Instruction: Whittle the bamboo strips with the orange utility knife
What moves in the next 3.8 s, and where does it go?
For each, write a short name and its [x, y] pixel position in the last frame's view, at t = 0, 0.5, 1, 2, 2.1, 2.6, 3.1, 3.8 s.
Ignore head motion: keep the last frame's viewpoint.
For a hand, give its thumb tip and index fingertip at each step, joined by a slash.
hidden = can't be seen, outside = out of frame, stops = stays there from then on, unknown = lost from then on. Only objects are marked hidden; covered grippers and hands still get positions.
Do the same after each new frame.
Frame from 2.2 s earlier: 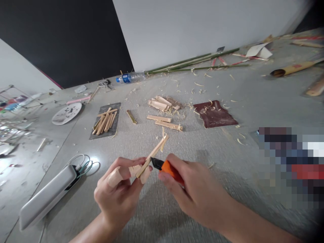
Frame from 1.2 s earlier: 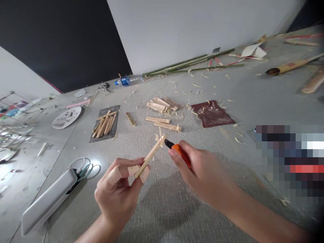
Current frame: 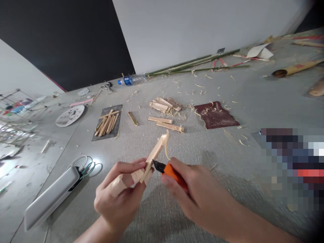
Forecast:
orange utility knife: [173, 175] [172, 167] [190, 134] [190, 161] [189, 163] [189, 161] [186, 162] [186, 161]
flat bamboo strip with green skin: [153, 157] [149, 158] [128, 148] [154, 153] [153, 153] [142, 167] [146, 164] [139, 165]
left hand: [144, 172]/[146, 182] [144, 170]/[142, 174] [125, 162]/[117, 165] [144, 154]/[137, 152] [143, 153]/[137, 152] [140, 148]/[140, 152] [145, 154]/[144, 153] [142, 149]/[147, 157]
right hand: [161, 177]/[174, 187] [161, 165]/[171, 175] [185, 128]/[191, 143] [172, 149]/[176, 158] [171, 150]/[175, 159] [172, 151]/[173, 157] [169, 153]/[172, 160] [170, 152]/[173, 160]

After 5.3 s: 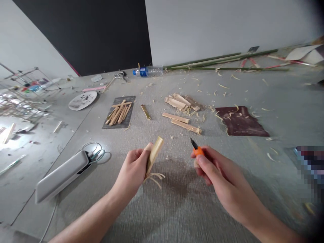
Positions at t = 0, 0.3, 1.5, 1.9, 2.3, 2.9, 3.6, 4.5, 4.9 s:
orange utility knife: [199, 153] [202, 165] [186, 175] [186, 176] [184, 170] [197, 168] [190, 175] [217, 175] [217, 175]
flat bamboo strip with green skin: [153, 155] [173, 176] [163, 163] [164, 165] [162, 165] [164, 167] [168, 170] [169, 166] [166, 157]
left hand: [154, 146]/[146, 164] [170, 158]/[158, 181] [163, 154]/[163, 170] [166, 153]/[161, 180] [167, 155]/[161, 186] [167, 153]/[161, 175] [170, 158]/[162, 188] [173, 161]/[161, 182] [170, 160]/[168, 170]
right hand: [196, 155]/[194, 166] [185, 165]/[191, 178] [173, 180]/[182, 181] [173, 182]/[183, 183] [185, 160]/[193, 169] [186, 169]/[194, 176] [180, 170]/[191, 178] [203, 146]/[195, 157] [196, 157]/[194, 159]

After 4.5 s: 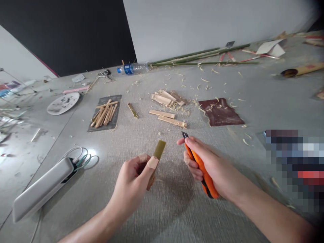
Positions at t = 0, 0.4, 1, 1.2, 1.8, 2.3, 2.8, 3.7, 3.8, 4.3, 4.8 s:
orange utility knife: [199, 164] [199, 164] [189, 160] [190, 158] [203, 143] [198, 162] [198, 161] [180, 158] [178, 161] [177, 164] [175, 164]
flat bamboo strip with green skin: [155, 161] [152, 153] [153, 176] [156, 177] [152, 182] [149, 171] [163, 173] [152, 162] stops
left hand: [158, 156]/[149, 178] [155, 155]/[155, 166] [167, 173]/[166, 174] [166, 175]/[168, 175] [162, 177]/[165, 179] [159, 170]/[158, 177] [164, 169]/[170, 171] [157, 160]/[158, 163] [159, 161]/[156, 166] [163, 160]/[158, 167] [160, 163]/[154, 172]
right hand: [185, 138]/[180, 149] [180, 149]/[180, 151] [168, 160]/[172, 168] [173, 156]/[179, 167] [185, 141]/[187, 147] [175, 166]/[171, 163] [175, 161]/[171, 160] [171, 165]/[170, 156] [169, 168]/[171, 161] [167, 170]/[171, 165] [166, 169]/[168, 161]

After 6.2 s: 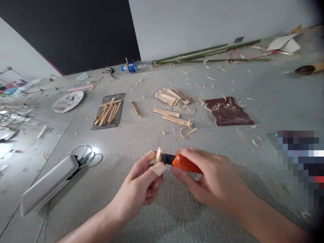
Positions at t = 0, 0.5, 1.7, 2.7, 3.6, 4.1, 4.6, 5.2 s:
orange utility knife: [184, 163] [182, 164] [183, 162] [180, 163] [189, 153] [183, 163] [184, 157] [186, 163]
left hand: [165, 161]/[161, 170] [168, 164]/[159, 174] [165, 159]/[166, 170] [170, 163]/[163, 172] [167, 161]/[164, 167] [168, 162]/[158, 172] [171, 165]/[166, 178] [169, 164]/[163, 171]
right hand: [173, 169]/[179, 164] [171, 170]/[180, 167] [174, 165]/[182, 166] [171, 169]/[181, 170] [178, 158]/[185, 155] [173, 168]/[175, 162] [180, 154]/[178, 147] [176, 166]/[172, 153]

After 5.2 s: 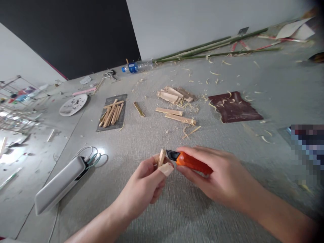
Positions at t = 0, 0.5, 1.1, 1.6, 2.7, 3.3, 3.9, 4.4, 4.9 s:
orange utility knife: [191, 162] [189, 164] [212, 136] [196, 155] [182, 161] [198, 151] [190, 163] stops
flat bamboo strip with green skin: [160, 161] [162, 161] [168, 169] [161, 162] [157, 160] [160, 162] [161, 161] [161, 163] [160, 163]
left hand: [174, 163]/[168, 171] [175, 163]/[168, 173] [176, 166]/[173, 180] [173, 162]/[171, 170] [172, 159]/[161, 175] [163, 159]/[171, 166] [171, 162]/[167, 172] [176, 163]/[168, 173] [175, 165]/[164, 176]
right hand: [181, 166]/[177, 152] [179, 169]/[176, 159] [196, 143]/[196, 141] [185, 158]/[183, 148] [184, 157]/[183, 147] [187, 153]/[189, 148] [180, 166]/[184, 164] [178, 168]/[181, 162] [179, 169]/[181, 164]

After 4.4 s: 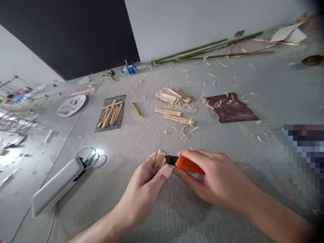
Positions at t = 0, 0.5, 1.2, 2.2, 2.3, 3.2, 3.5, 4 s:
orange utility knife: [187, 164] [187, 165] [199, 146] [187, 165] [187, 165] [200, 145] [192, 156] [186, 164]
left hand: [173, 163]/[166, 173] [173, 165]/[162, 176] [173, 165]/[163, 180] [172, 166]/[161, 178] [173, 165]/[161, 178] [168, 162]/[160, 175] [168, 161]/[162, 172] [171, 163]/[161, 176]
right hand: [176, 168]/[179, 162] [176, 169]/[179, 164] [188, 142]/[198, 150] [175, 169]/[179, 165] [175, 169]/[180, 166] [185, 144]/[193, 150] [180, 159]/[182, 152] [174, 168]/[177, 168]

